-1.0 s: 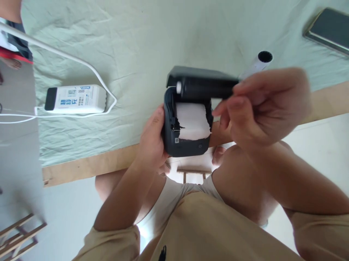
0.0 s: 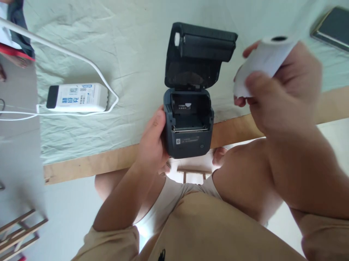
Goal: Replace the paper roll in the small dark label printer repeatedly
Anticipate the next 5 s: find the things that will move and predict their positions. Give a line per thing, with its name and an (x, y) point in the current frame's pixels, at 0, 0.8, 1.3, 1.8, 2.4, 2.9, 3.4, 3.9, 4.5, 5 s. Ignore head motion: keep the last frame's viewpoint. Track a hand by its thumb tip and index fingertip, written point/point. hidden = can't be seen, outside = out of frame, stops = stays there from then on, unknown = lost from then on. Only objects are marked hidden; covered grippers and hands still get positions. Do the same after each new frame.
white paper roll with narrow core: (263, 65) (222, 89) stops
white paper roll with wide black core: (262, 68) (262, 68) (245, 78) (220, 106) (191, 114) hidden hidden hidden hidden hidden
right hand: (238, 77)/(237, 67) (258, 78)/(272, 29) (235, 93)/(234, 63) (211, 115)/(208, 110) (198, 123)/(199, 127) (221, 113)/(222, 94) (235, 113)/(245, 113) (198, 122)/(235, 126) (203, 123)/(229, 130) (203, 121)/(227, 129)

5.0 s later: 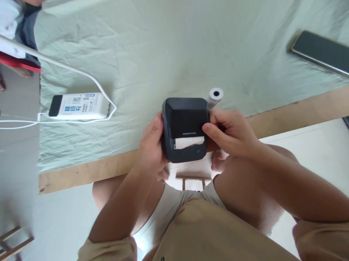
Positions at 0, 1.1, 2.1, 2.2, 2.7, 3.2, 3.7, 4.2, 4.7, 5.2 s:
white paper roll with narrow core: (215, 97) (215, 97) (215, 97) (215, 97) (215, 97) (215, 98) (216, 102) (199, 114) (189, 116) (191, 118)
white paper roll with wide black core: hidden (191, 126) (269, 80) (279, 74) (245, 84) stops
left hand: (160, 111)/(172, 124) (169, 110)/(177, 123) (160, 110)/(177, 117) (158, 111)/(177, 117) (159, 111)/(179, 115) (159, 108)/(178, 115) (160, 111)/(177, 118) (178, 115)/(181, 114) (179, 115)/(182, 116) (184, 116)/(185, 116)

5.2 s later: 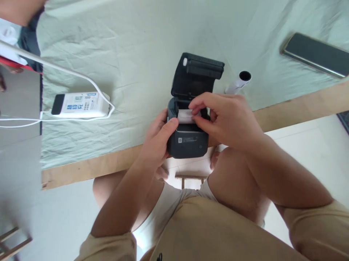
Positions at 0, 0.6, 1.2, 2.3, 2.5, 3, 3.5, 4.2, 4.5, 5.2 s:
small dark label printer: (188, 128) (186, 127) (186, 127) (182, 122) stops
white paper roll with narrow core: (188, 116) (187, 120) hidden hidden (189, 129) (187, 117) (199, 108) (212, 98) stops
left hand: (181, 113)/(182, 114) (189, 129)/(173, 102) (184, 130)/(173, 106) (158, 106)/(172, 113) (162, 107)/(175, 112) (159, 102)/(181, 113) (166, 105)/(178, 113) (163, 107)/(177, 111) (164, 104)/(177, 114) (166, 108)/(176, 113)
right hand: (199, 117)/(189, 113) (197, 133)/(194, 136) (196, 125)/(195, 94) (197, 131)/(195, 95) (202, 123)/(204, 96) (196, 113)/(194, 111) unknown

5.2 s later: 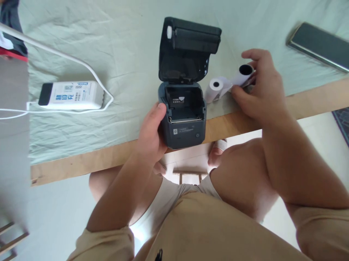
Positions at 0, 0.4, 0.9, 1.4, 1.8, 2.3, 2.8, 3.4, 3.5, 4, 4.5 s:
small dark label printer: (183, 116) (183, 116) (185, 117) (184, 118) (185, 118) (184, 118) (187, 119) (186, 118) (184, 116) (186, 117) (190, 119)
white paper roll with wide black core: (239, 78) (278, 56) (195, 98) (190, 102) (191, 98) (189, 108) (190, 114) hidden hidden hidden (191, 111)
left hand: (165, 98)/(175, 104) (180, 106)/(177, 104) (185, 113)/(178, 102) (182, 113)/(179, 104) (186, 111)/(179, 105) (179, 104)/(178, 105) (193, 131)/(178, 101) (178, 108)/(180, 105) (179, 105)/(181, 106) (157, 100)/(173, 112) (163, 100)/(177, 110)
right hand: (233, 92)/(234, 60) (251, 82)/(297, 23) (197, 105)/(198, 102) (194, 107)/(196, 110) (191, 105)/(196, 108) (196, 116)/(201, 123) (219, 100)/(232, 56) (194, 116)/(224, 120) (194, 113)/(224, 119) (199, 122)/(222, 116) (232, 83)/(255, 101)

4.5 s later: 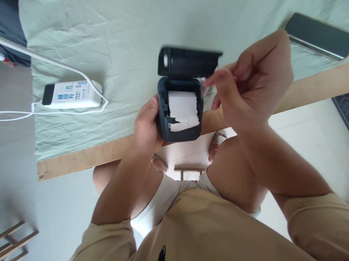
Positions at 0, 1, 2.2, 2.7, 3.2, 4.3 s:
white paper roll with narrow core: (206, 86) (206, 86) (225, 79) (183, 101) (183, 107) hidden
white paper roll with wide black core: (182, 102) hidden hidden (239, 65) stops
left hand: (156, 94)/(170, 102) (150, 90)/(169, 99) (165, 95)/(176, 100) (168, 99)/(176, 100) (187, 119)/(172, 91) (171, 98)/(176, 96)

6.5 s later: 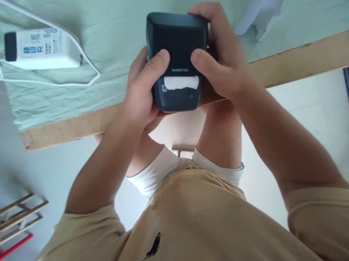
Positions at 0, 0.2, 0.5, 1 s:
left hand: (165, 50)/(178, 49) (153, 42)/(169, 45) (155, 53)/(168, 40) (156, 58)/(168, 37)

